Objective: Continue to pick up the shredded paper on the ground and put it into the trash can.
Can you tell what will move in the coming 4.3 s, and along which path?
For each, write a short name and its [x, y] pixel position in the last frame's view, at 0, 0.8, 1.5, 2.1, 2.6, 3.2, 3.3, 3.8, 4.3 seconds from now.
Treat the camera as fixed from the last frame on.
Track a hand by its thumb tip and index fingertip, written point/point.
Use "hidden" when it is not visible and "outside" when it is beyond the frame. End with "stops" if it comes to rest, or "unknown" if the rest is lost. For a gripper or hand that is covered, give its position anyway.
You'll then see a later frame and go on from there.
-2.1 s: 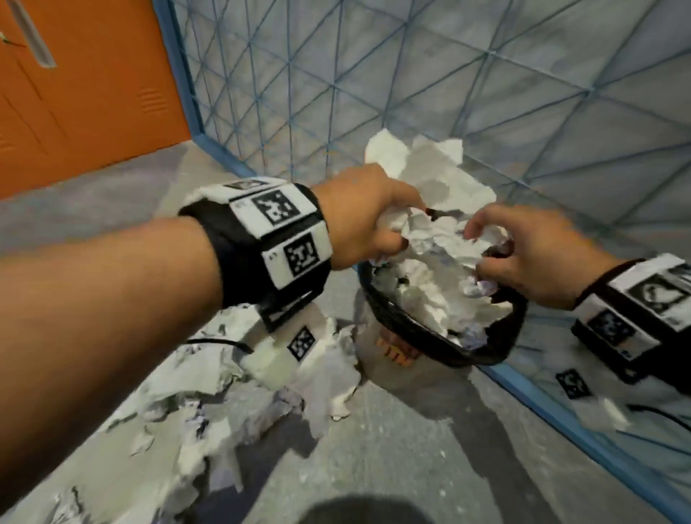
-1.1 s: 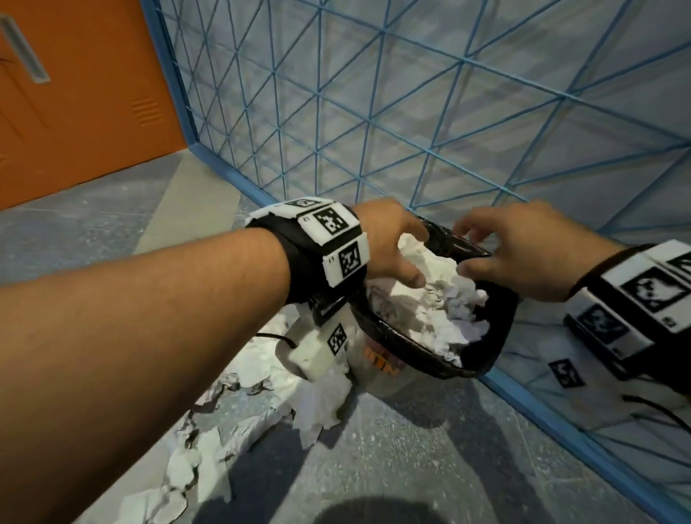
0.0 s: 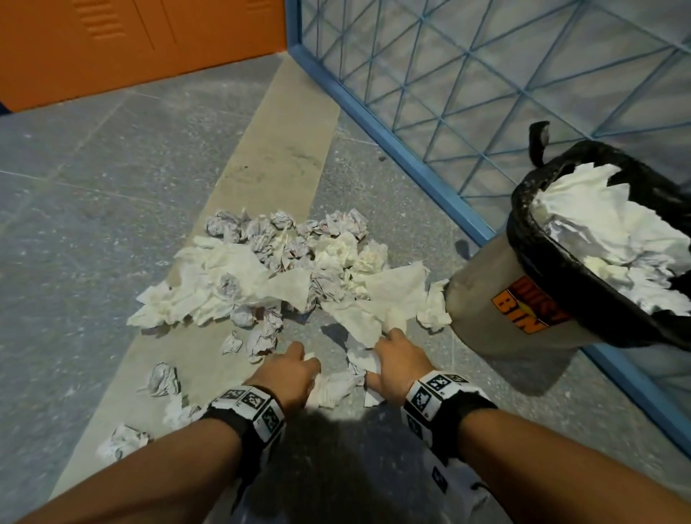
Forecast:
bunch of crumpled white tissues: [362, 330] [671, 167] [659, 241] [633, 240] hidden hidden hidden hidden hidden
bunch of crumpled paper and strips: hidden hidden hidden hidden [310, 346] [563, 127] outside [635, 252] outside
left hand: [305, 381]/[310, 371] [676, 106]/[675, 84] [657, 213]/[661, 175] [304, 285]/[310, 242] [274, 347]/[291, 325] [479, 174]/[500, 141] [628, 138]/[646, 100] [602, 283]/[592, 263] outside
right hand: [365, 375]/[371, 344] outside [689, 252]/[669, 180] [378, 311]/[380, 275] [332, 351]/[335, 330] [610, 196]/[613, 153] outside [639, 262]/[649, 248] outside

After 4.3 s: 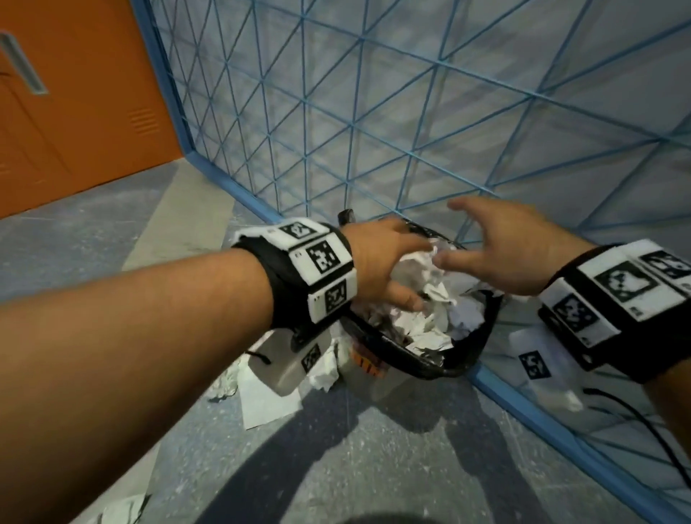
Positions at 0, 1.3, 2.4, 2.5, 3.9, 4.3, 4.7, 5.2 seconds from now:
handful of small paper scraps: hidden outside [413, 299] [408, 310] hidden hidden hidden hidden
small crumpled paper ball: hidden outside hidden hidden outside outside [217, 422] [450, 268]
left hand: [426, 304]/[435, 244] outside [390, 307]/[382, 295] [383, 322]/[374, 310] outside outside [134, 389]/[138, 363] [396, 270]/[394, 256]
right hand: [431, 259]/[446, 202] outside [426, 295]/[426, 291] [417, 305]/[416, 297] outside outside [150, 463]/[154, 428] [434, 271]/[440, 259]

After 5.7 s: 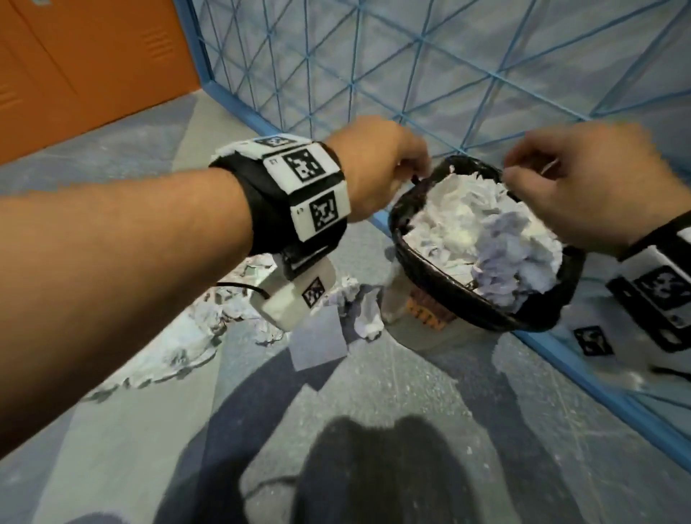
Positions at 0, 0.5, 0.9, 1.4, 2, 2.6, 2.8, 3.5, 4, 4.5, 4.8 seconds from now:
large crumpled cream tissue: [167, 348] [167, 348] [193, 356] [246, 214] [479, 224] [465, 228] [465, 228] hidden hidden hidden hidden
crumpled grey paper ball: hidden hidden [235, 309] [351, 195] [506, 233] hidden hidden hidden hidden hidden hidden
crumpled cream tissue scrap: [144, 306] [144, 306] [144, 306] [144, 306] [144, 306] [144, 306] [144, 306] [145, 307] [149, 336] [445, 140] [489, 236]
crumpled grey paper ball: hidden hidden hidden hidden hidden hidden hidden [186, 335] [176, 364] [526, 151] [529, 245]
left hand: [411, 164]/[430, 163] [138, 363]/[166, 310] [169, 358]/[171, 355] [233, 211]/[210, 215] [489, 235]/[472, 228] [469, 179]/[464, 173] [295, 190]/[292, 187] [121, 373]/[146, 307] [133, 350]/[140, 344] [448, 166]/[447, 151] [494, 257]/[490, 225]
right hand: [505, 171]/[499, 171] [240, 335]/[249, 294] [246, 338]/[242, 332] [330, 222]/[319, 189] [494, 237]/[500, 234] [531, 229]/[541, 144] [397, 169]/[411, 147] [193, 341]/[191, 330] [179, 366]/[164, 355] [477, 174]/[493, 150] [502, 256]/[501, 240]

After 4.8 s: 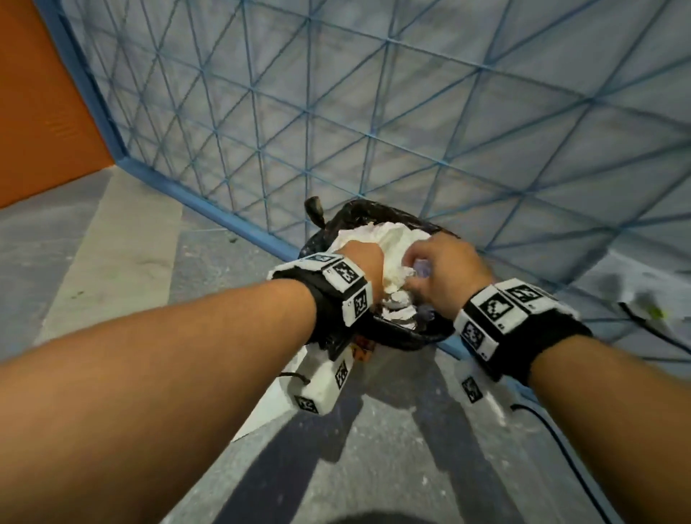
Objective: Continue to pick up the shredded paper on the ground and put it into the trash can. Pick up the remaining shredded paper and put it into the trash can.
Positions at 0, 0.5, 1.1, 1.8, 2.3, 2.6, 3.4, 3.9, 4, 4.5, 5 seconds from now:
crumpled grey paper ball: [422, 267] [424, 285] hidden hidden hidden hidden hidden hidden hidden hidden hidden
small crumpled paper ball: outside outside outside [161, 445] [194, 342] [215, 275] hidden hidden hidden hidden hidden
square white sheet with tissue scrap: [262, 413] [262, 413] [262, 413] [239, 398] [244, 407] [298, 341] [405, 281] hidden hidden hidden hidden
handful of crumpled paper balls: [99, 374] [99, 374] [99, 374] [99, 374] [99, 374] [99, 374] [99, 374] [99, 374] [99, 374] [106, 393] [90, 439]
left hand: [398, 282]/[392, 255] [376, 250]/[368, 208] outside [178, 395]/[187, 373] [172, 398]/[175, 383] [226, 291]/[224, 268] [384, 302]/[376, 286] [123, 305]/[122, 275] [64, 380]/[73, 326] [73, 430]/[98, 375] [39, 461]/[62, 450]
right hand: [406, 281]/[403, 266] [420, 251]/[420, 205] [230, 463]/[226, 388] [223, 418]/[225, 380] [238, 404]/[226, 393] [288, 343]/[273, 327] [403, 268]/[395, 251] [167, 308]/[176, 270] [140, 376]/[146, 321] [135, 407]/[136, 378] [128, 446]/[128, 433]

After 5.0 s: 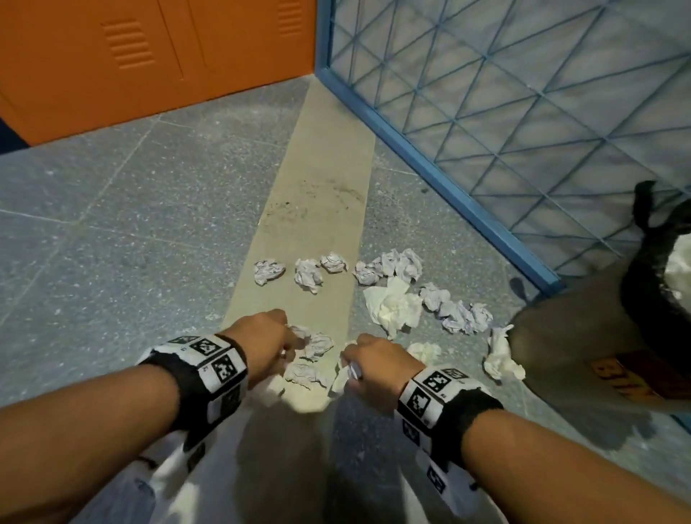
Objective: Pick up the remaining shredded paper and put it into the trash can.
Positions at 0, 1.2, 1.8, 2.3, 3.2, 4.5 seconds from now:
handful of crumpled paper balls: [318, 357] outside hidden hidden hidden hidden
crumpled grey paper ball: [306, 375] [306, 375] [306, 375] [333, 370] outside [585, 290]
cream tissue wad: [394, 307] [394, 307] [394, 307] [402, 317] outside [656, 268]
small crumpled paper ball: hidden hidden hidden hidden outside [595, 414]
left hand: [284, 362]/[295, 356] outside [365, 353]/[372, 292] [323, 376]/[329, 362] outside [509, 384]/[496, 358]
right hand: [350, 378]/[343, 362] outside [462, 395]/[440, 316] [416, 368]/[406, 339] outside [607, 412]/[603, 404]

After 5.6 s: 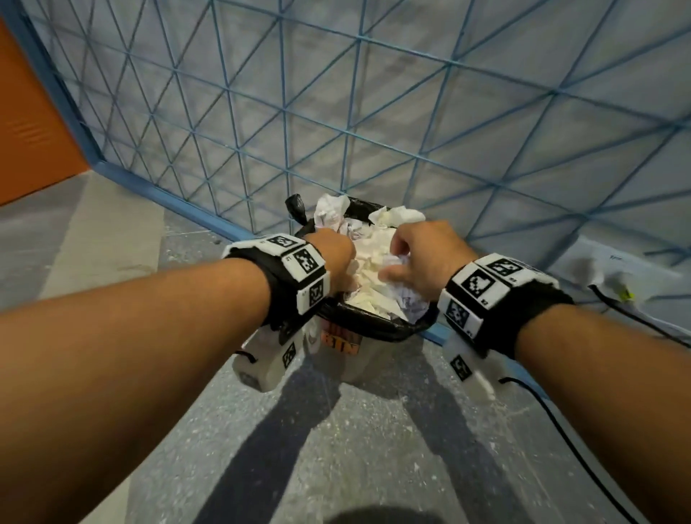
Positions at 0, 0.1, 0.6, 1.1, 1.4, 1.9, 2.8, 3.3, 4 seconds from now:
crumpled grey paper ball: [229, 335] [229, 335] [229, 335] [232, 335] [221, 315] [191, 265] hidden hidden hidden
crumpled grey paper wad: [255, 351] [255, 351] [255, 351] [248, 360] [245, 402] [241, 383] [385, 264] hidden hidden
left hand: [357, 280]/[341, 271] [361, 286]/[342, 278] [233, 241]/[223, 228] [228, 367]/[239, 335] [212, 385]/[223, 375] [190, 289]/[205, 269] [366, 270]/[367, 233] [197, 169]/[201, 139] [105, 369]/[106, 321]
right hand: [380, 274]/[394, 256] [378, 270]/[392, 257] [241, 254]/[257, 230] [231, 378]/[245, 342] [239, 406]/[240, 392] [239, 397]/[214, 373] [381, 291]/[365, 247] [247, 174]/[272, 144] [138, 356]/[156, 304]

